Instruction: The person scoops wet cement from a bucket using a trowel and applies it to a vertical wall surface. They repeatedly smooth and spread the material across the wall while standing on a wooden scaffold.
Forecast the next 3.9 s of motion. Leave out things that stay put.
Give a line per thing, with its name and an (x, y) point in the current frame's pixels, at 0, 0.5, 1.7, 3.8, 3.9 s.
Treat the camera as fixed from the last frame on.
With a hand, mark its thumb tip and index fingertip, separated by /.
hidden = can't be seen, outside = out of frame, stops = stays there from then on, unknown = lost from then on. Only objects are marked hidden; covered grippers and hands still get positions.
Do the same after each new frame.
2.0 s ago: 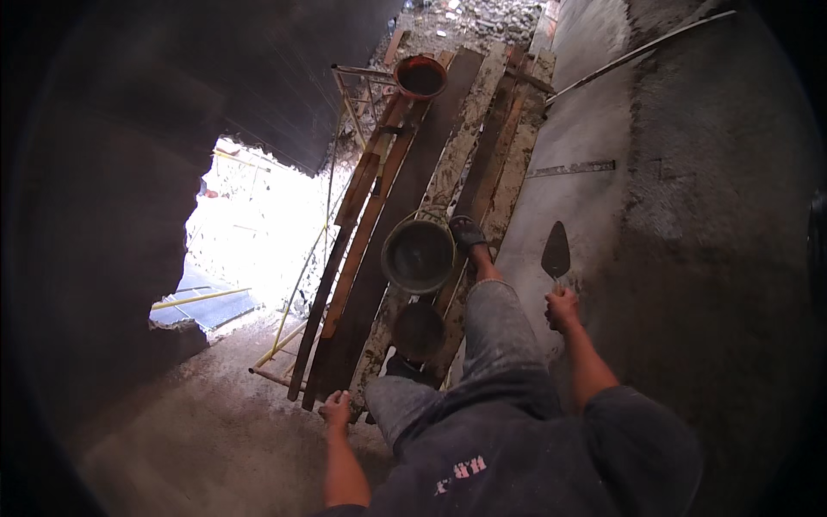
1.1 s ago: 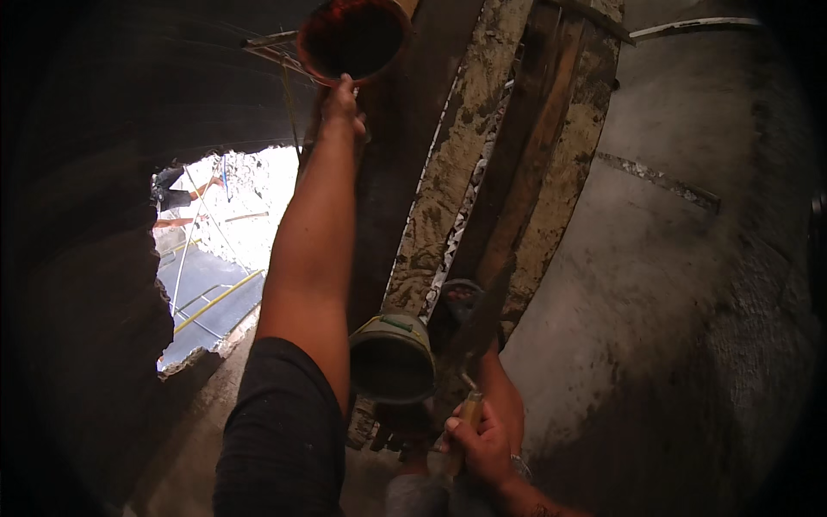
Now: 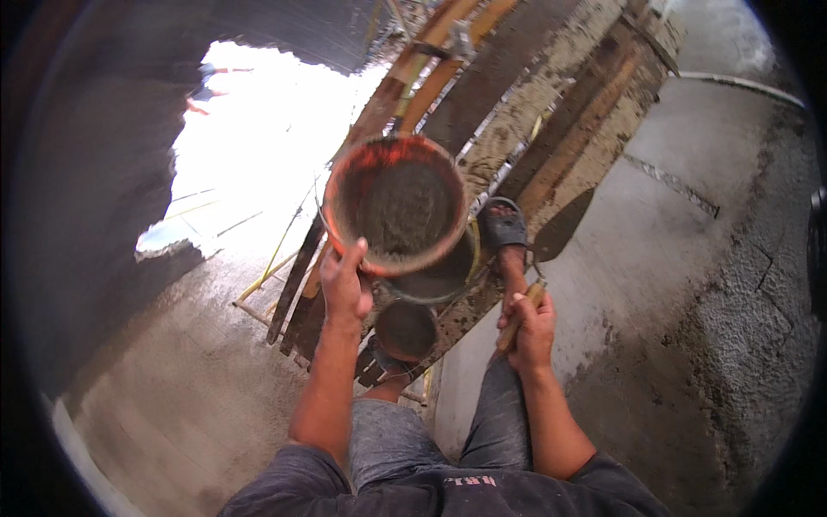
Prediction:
steel trowel with wooden handle: (549, 246) (527, 345) (406, 346) (421, 353) (421, 353)
orange cement bucket: (395, 204) (263, 392) (301, 395) (447, 344) (450, 341)
left hand: (360, 243)/(355, 236) (275, 391)/(273, 389) (283, 401)/(279, 395) (421, 227)/(425, 218) (424, 228)/(428, 219)
right hand: (517, 295)/(521, 293) (478, 407)/(485, 407) (404, 383)/(415, 373) (451, 303)/(458, 294) (444, 289)/(451, 282)

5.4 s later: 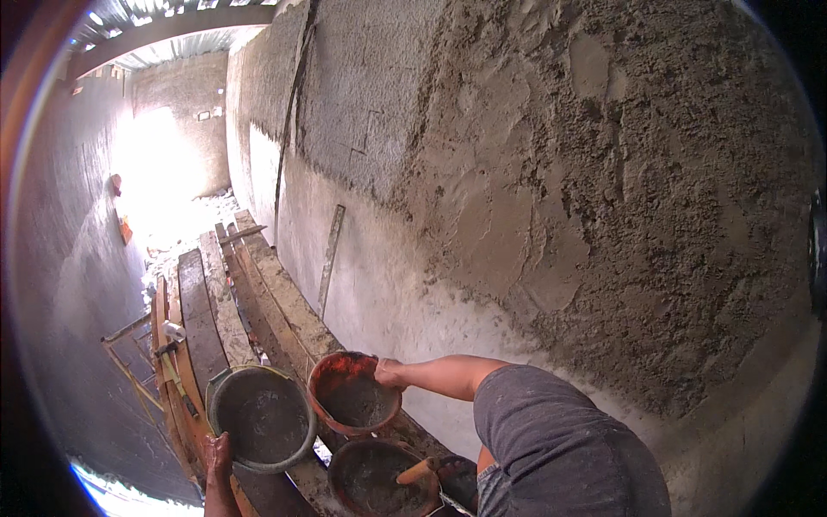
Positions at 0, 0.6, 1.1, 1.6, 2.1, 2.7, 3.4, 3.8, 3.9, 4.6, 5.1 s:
steel trowel with wooden handle: (407, 477) (407, 477) (407, 477) (407, 477) (373, 455) (299, 367) (334, 356) (338, 375) (339, 356) (360, 389) (351, 382)
orange cement bucket: (354, 393) (315, 393) (317, 395) (310, 401) (310, 401) (310, 401) (337, 383) (338, 388) (346, 382) (352, 377) (342, 380)
green water bucket with yellow handle: (261, 417) (232, 456) (230, 467) stops
left hand: (222, 439)/(219, 442) (200, 474)/(198, 473) (186, 462)/(177, 464) (240, 467)/(236, 472) (247, 461)/(240, 461) (241, 387)/(256, 392) (306, 394)/(302, 398) (314, 400)/(307, 399) (317, 395)/(309, 394) (325, 391)/(322, 396) (321, 398)/(318, 403)
right hand: (387, 387)/(388, 382) (338, 362)/(343, 364) (317, 379)/(317, 372) (347, 461)/(350, 451) (390, 435)/(388, 435) (307, 383)/(310, 388) (343, 356)/(345, 357) (353, 378)/(355, 376) (352, 365)/(353, 363) (379, 395)/(381, 393) (370, 388)/(374, 388)

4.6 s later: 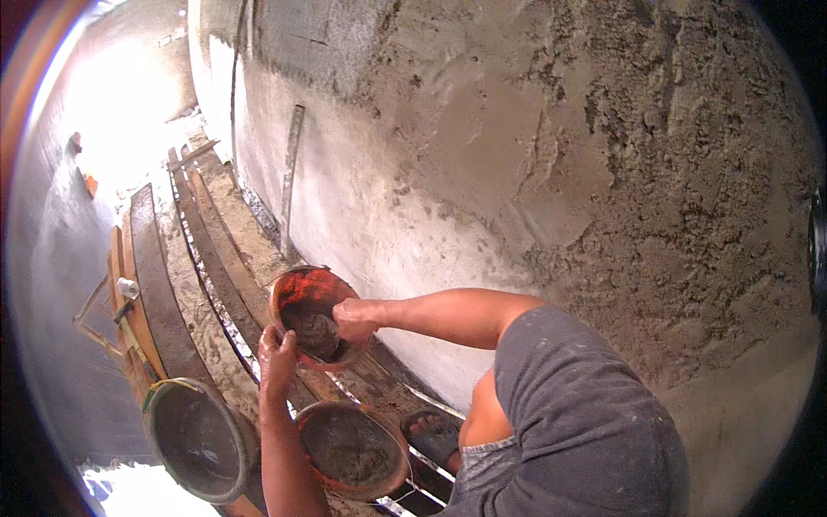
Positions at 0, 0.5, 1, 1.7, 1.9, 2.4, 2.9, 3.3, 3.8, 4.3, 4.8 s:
steel trowel with wooden handle: (331, 323) (320, 317) (340, 304) (320, 279) (329, 306) (325, 286) (342, 339) (320, 321) (288, 351) (353, 301) (308, 326)
orange cement bucket: (317, 317) (302, 326) (312, 331) (298, 338) (298, 342) (297, 345) (297, 348) (280, 347) (273, 364) (273, 364) (285, 342)
left hand: (288, 334)/(286, 339) (283, 345)/(281, 348) (297, 338)/(291, 336) (289, 341)/(285, 340) (292, 339)/(290, 338) (294, 339)/(290, 340) (298, 337)/(293, 342) (276, 361)/(269, 365) (196, 426)/(201, 426) (243, 341)/(256, 338) (259, 364)/(258, 369)
right hand: (353, 330)/(357, 326) (342, 324)/(347, 322) (352, 304)/(356, 296) (346, 283)/(350, 275) (347, 306)/(349, 298) (342, 284)/(347, 279) (354, 332)/(365, 325) (336, 319)/(340, 316) (280, 346)/(288, 350) (275, 338)/(276, 348) (322, 325)/(320, 317)

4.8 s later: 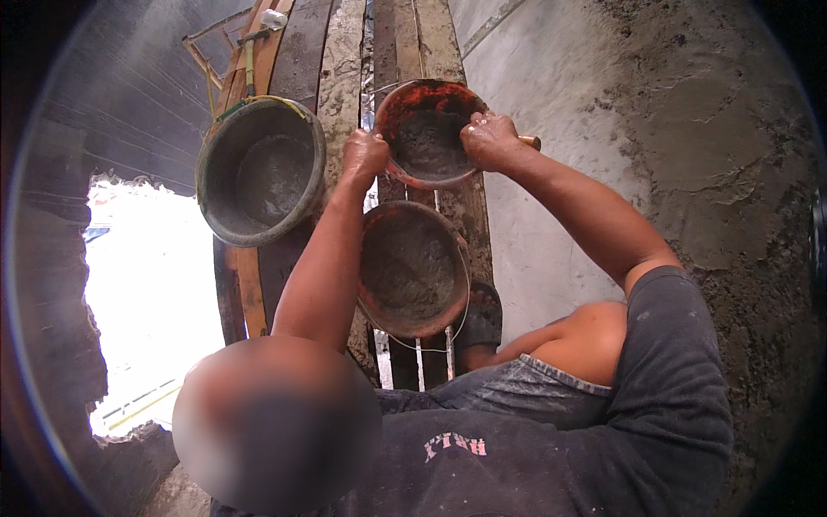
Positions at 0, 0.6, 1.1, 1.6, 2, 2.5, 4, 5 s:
steel trowel with wooden handle: (457, 137) (461, 127) (493, 114) (488, 143) (501, 104) (489, 177) (479, 127) (417, 34)
orange cement bucket: (430, 133) (456, 137) (470, 135) (472, 137) (477, 137) (485, 140) (462, 140) (453, 139)
left hand: (380, 137)/(373, 143) (422, 145)/(411, 148) (439, 138)/(427, 139) (445, 139)/(433, 139) (451, 140)/(440, 140) (455, 138)/(443, 139) (409, 148)/(404, 153) (398, 151)/(394, 154)
right hand: (475, 145)/(475, 138) (484, 132)/(485, 131) (513, 120)/(519, 119) (504, 149)/(510, 144) (520, 112)/(523, 113) (504, 177)/(519, 190) (521, 168)/(528, 157) (522, 91)/(521, 73)

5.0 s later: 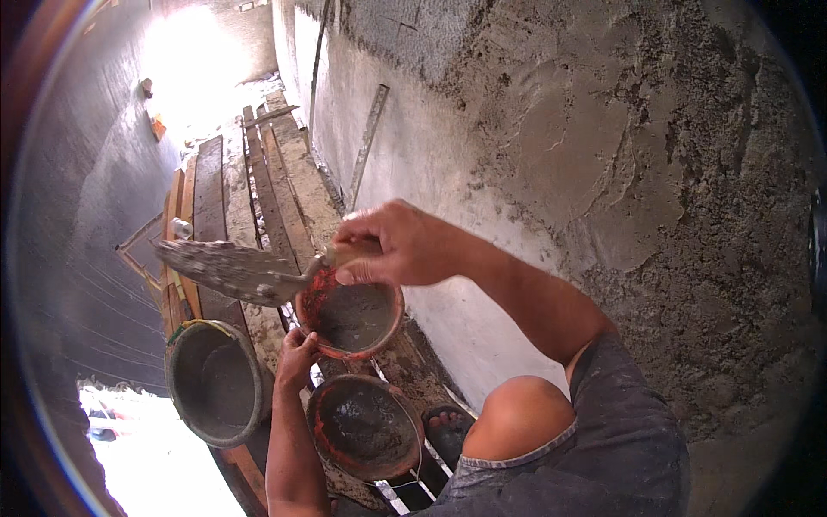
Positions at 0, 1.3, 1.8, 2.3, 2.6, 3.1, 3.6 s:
steel trowel with wooden handle: (256, 273) (401, 323) (398, 307) (374, 283) (290, 205) (485, 190) (414, 307)
orange cement bucket: (350, 308) (384, 298) (378, 298) (369, 301) (361, 302) (371, 299) (385, 305)
left hand: (315, 332)/(314, 335) (359, 314)/(354, 314) (350, 318)/(345, 322) (339, 320)/(340, 315) (329, 323)/(328, 328) (345, 318)/(343, 318) (360, 320)/(354, 320)
right hand: (351, 277)/(349, 253) (430, 325)/(436, 313) (438, 319)/(445, 313) (421, 301)/(432, 290) (377, 223)/(380, 212) (524, 221)/(534, 221) (436, 307)/(437, 303)

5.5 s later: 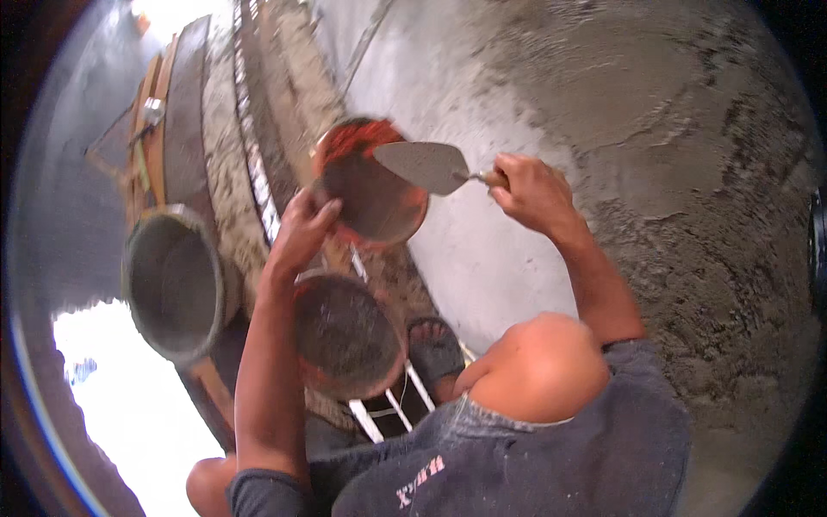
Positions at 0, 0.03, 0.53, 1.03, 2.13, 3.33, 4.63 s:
steel trowel with wooden handle: (439, 169) (443, 158) (406, 219) (401, 192) (477, 123) (410, 189) (447, 159)
orange cement bucket: (371, 184) (388, 169) (389, 185) (376, 177) (379, 175) (386, 176) (394, 180)
left hand: (342, 201)/(335, 206) (349, 202)/(340, 207) (353, 203)/(345, 198) (343, 196)/(337, 198) (344, 193)/(339, 196) (351, 193)/(340, 199) (360, 198)/(352, 200)
right hand: (509, 171)/(513, 169) (499, 169)/(502, 169) (440, 228)/(445, 215) (450, 214)/(461, 205) (543, 155)/(554, 148) (453, 213)/(464, 205) (489, 167)/(491, 162)

